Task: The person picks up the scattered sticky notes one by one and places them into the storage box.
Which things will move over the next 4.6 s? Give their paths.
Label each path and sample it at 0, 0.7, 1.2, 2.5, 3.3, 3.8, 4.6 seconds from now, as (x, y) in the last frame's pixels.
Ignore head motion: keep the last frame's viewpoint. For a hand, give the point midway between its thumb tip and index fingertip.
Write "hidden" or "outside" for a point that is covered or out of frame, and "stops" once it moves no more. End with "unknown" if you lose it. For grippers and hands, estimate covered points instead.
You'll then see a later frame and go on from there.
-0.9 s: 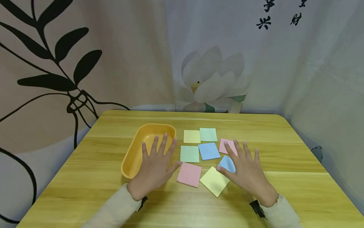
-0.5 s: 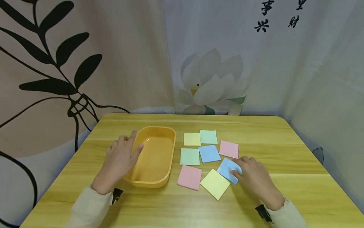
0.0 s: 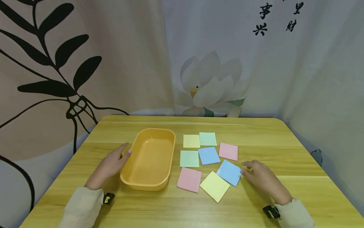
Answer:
blue sticky note pad: (230, 173) (229, 173) (230, 175) (202, 151) (168, 144) (154, 154) (145, 173)
right hand: (237, 169) (230, 172) (231, 175) (203, 143) (168, 136) (155, 146) (144, 164)

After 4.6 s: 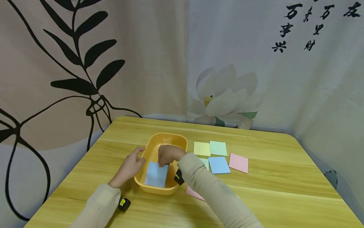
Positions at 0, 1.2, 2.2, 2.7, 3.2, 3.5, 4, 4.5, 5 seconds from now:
right hand: (157, 166) (151, 169) (169, 164) (196, 160) (222, 155) (235, 154) (240, 153) (241, 156) (240, 161)

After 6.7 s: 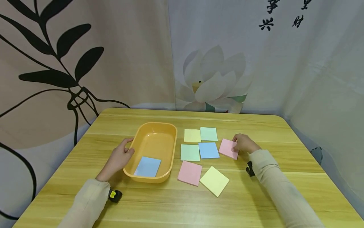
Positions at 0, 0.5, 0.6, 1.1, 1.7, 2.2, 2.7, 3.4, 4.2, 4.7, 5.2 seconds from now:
pink sticky note pad: (229, 149) (229, 149) (230, 148) (230, 148) (228, 144) (218, 140) (205, 138) (178, 137) (154, 146) (148, 153) (144, 159)
right hand: (229, 147) (230, 146) (230, 146) (231, 143) (228, 138) (219, 133) (205, 131) (180, 132) (156, 139) (150, 145) (147, 148)

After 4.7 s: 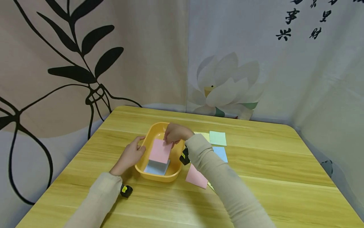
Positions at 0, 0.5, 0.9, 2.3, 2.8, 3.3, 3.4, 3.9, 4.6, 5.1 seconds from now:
pink sticky note pad: (161, 151) (157, 158) (155, 159) (154, 165) stops
right hand: (163, 144) (160, 147) (160, 148) (159, 158) (157, 157) (159, 152) (160, 151) (174, 145) (207, 150) (217, 160)

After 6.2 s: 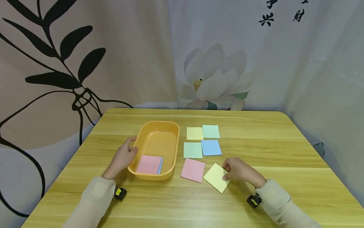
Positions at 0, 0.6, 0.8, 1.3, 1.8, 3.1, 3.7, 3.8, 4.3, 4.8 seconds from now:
yellow sticky note pad: (218, 178) (218, 178) (218, 178) (218, 177) (218, 178) (207, 161) (191, 152) (187, 150) (174, 147) (167, 147)
right hand: (220, 174) (220, 174) (220, 175) (219, 174) (219, 171) (208, 151) (193, 142) (189, 141) (175, 138) (167, 137)

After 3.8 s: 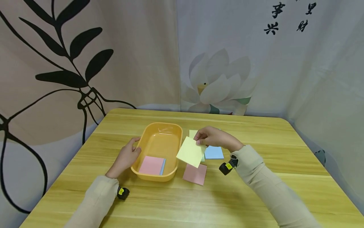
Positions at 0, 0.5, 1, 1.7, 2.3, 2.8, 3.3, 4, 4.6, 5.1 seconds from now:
yellow sticky note pad: (191, 152) (178, 149) (171, 148) (161, 152) (155, 157) (152, 162) (151, 164) stops
right hand: (192, 143) (179, 140) (171, 139) (161, 142) (154, 148) (150, 152) (150, 155) (154, 157) (154, 157) (150, 157)

